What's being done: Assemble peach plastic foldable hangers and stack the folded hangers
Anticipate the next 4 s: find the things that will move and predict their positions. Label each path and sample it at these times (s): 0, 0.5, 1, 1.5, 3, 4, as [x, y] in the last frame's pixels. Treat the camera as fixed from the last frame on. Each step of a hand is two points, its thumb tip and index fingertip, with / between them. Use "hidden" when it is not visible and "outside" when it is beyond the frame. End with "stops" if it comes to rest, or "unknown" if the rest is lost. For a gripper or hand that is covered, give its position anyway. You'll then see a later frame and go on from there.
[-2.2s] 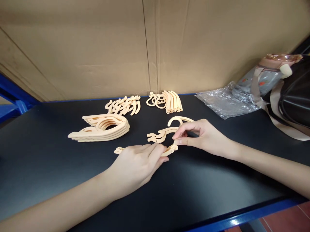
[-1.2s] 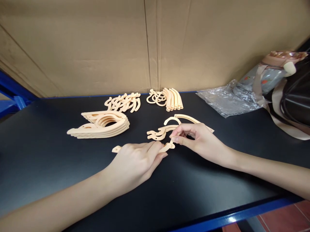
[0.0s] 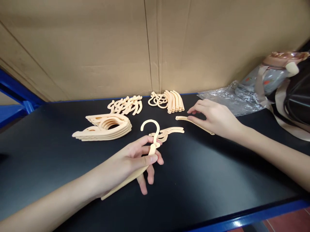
peach plastic hanger hook: [155, 124] [154, 124] [155, 125] [159, 130] [157, 127] [159, 127]
peach curved hanger arm: [195, 122] [192, 121] [182, 139] [175, 152] [178, 160] [174, 148]
left hand: [162, 153]/[163, 147] [160, 144]/[161, 152] [159, 142]/[165, 150] [159, 143]/[167, 146] [165, 157]/[171, 152] [163, 148]/[170, 149]
right hand: [188, 117]/[190, 115] [189, 120]/[194, 122] [183, 136]/[185, 141] [175, 158]/[183, 153] [178, 164]/[187, 159] [177, 146]/[186, 147]

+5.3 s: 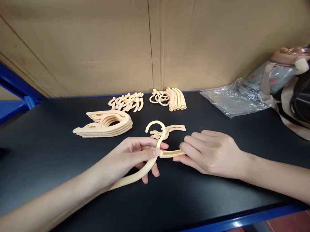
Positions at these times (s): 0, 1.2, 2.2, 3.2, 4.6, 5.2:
peach plastic hanger hook: [160, 124] [157, 122] [163, 135] [166, 138] [175, 113] [168, 124]
peach curved hanger arm: [137, 176] [150, 167] [172, 175] [169, 152] [177, 122] [170, 129]
peach curved hanger arm: [176, 153] [181, 146] [170, 130] [164, 133] [177, 110] [169, 121]
peach notched hanger extension: [171, 128] [171, 128] [171, 128] hidden [177, 140] [180, 160]
peach notched hanger extension: [167, 134] [167, 134] [167, 134] hidden [175, 147] [176, 160]
left hand: [167, 151]/[171, 151] [165, 153]/[174, 160] [166, 178]/[180, 169] [159, 149]/[157, 147] [164, 162]/[176, 156] [160, 167]/[175, 167]
right hand: [176, 157]/[192, 156] [179, 149]/[192, 151] [177, 160]/[176, 148] [175, 157]/[181, 148] [184, 126]/[190, 126] [181, 134]/[183, 133]

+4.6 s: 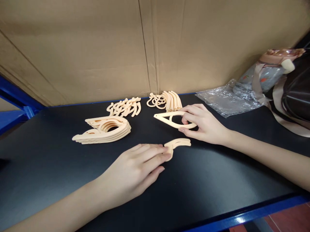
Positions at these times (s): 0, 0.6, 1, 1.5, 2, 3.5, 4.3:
peach plastic hanger hook: [171, 116] [165, 127] [164, 127] stops
peach curved hanger arm: [173, 124] [168, 132] [165, 136] [169, 141] [170, 144] stops
peach curved hanger arm: [173, 113] [166, 124] [162, 123] stops
peach notched hanger extension: [173, 142] [177, 161] [168, 155] [162, 160] [146, 165] [157, 155] [139, 180]
peach notched hanger extension: [172, 149] [173, 162] [167, 173] stops
left hand: [162, 165]/[173, 158] [158, 169]/[172, 168] [154, 150]/[162, 150] [147, 147]/[154, 154] [140, 139]/[146, 150] [140, 157]/[155, 154] [138, 195]/[145, 179]
right hand: [181, 129]/[186, 128] [178, 136]/[180, 135] [179, 137]/[176, 137] [179, 141]/[178, 139] [178, 143]/[179, 140] stops

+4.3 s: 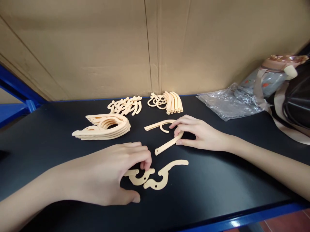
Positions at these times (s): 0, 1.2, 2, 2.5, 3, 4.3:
peach plastic hanger hook: [162, 126] [162, 132] [162, 133] [163, 134] stops
peach curved hanger arm: [169, 144] [169, 144] [167, 145] [168, 147] [168, 148] [168, 151]
peach curved hanger arm: [159, 124] [159, 130] stops
peach notched hanger extension: [136, 178] [150, 148] [145, 149] [147, 151] [148, 153] [148, 159]
left hand: [134, 193]/[141, 177] [149, 150]/[142, 164] [158, 154]/[136, 161] [156, 155]/[140, 162] [157, 157]/[139, 160] [155, 160]/[143, 163]
right hand: [178, 144]/[179, 142] [177, 146]/[177, 142] [176, 149]/[176, 144] [176, 151]/[177, 145] [177, 152]/[176, 147] [178, 154]/[177, 148]

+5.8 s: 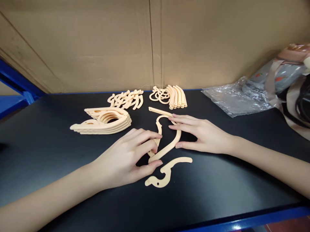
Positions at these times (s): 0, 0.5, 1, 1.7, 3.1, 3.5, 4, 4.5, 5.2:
peach plastic hanger hook: [160, 117] [159, 117] [159, 119] [151, 137] [150, 151] [150, 151] [151, 143] hidden hidden
peach curved hanger arm: [168, 149] [164, 147] [162, 141] [146, 164] [148, 133] [150, 133] [153, 132] [155, 135] [157, 135]
peach curved hanger arm: [163, 113] [163, 112] [163, 115] [159, 144] [153, 162] [154, 162] [160, 158] [163, 150] [161, 150]
peach notched hanger extension: [157, 141] [164, 136] hidden hidden [158, 134] [158, 133] [158, 135] [160, 136] [161, 136]
peach notched hanger extension: [167, 171] [167, 171] [167, 171] [167, 171] [191, 175] [195, 139] [194, 145] [186, 140] [179, 139]
left hand: [157, 157]/[155, 156] [152, 153]/[163, 152] [149, 143]/[157, 139] [150, 139]/[153, 135] [141, 142]/[154, 140] [141, 141]/[155, 138] [159, 162]/[156, 161] [156, 154]/[155, 157] [158, 154]/[163, 147]
right hand: [177, 147]/[168, 128] [178, 147]/[168, 129] [178, 138]/[170, 125] [183, 168]/[167, 165] [189, 159]/[186, 169] [200, 127]/[197, 132] [196, 154]/[200, 149] [189, 150]/[189, 149] [180, 142]/[179, 141]

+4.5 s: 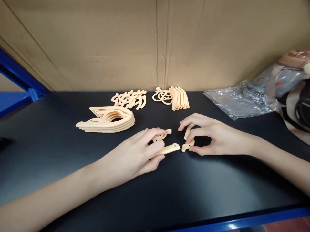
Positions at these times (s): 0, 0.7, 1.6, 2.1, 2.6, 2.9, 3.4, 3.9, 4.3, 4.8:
peach notched hanger extension: [189, 140] [183, 139] [183, 147] [182, 145] [181, 147] [179, 140] [180, 142] [180, 144] [180, 146] [181, 150]
left hand: [160, 152]/[159, 156] [162, 153]/[166, 146] [163, 156]/[168, 148] [162, 152]/[167, 143] [163, 153]/[167, 145] [162, 151]/[165, 145] [162, 150]/[163, 146] [162, 151]/[165, 144] [163, 152]/[168, 143] [162, 152]/[166, 147]
right hand: [192, 150]/[192, 149] [184, 142]/[182, 141] [189, 151]/[183, 145] [185, 153]/[182, 142] [184, 154]/[189, 148] [184, 144]/[186, 147] [185, 146]/[185, 149] [184, 150]/[186, 149] [182, 151]/[187, 149] [183, 157]/[190, 150]

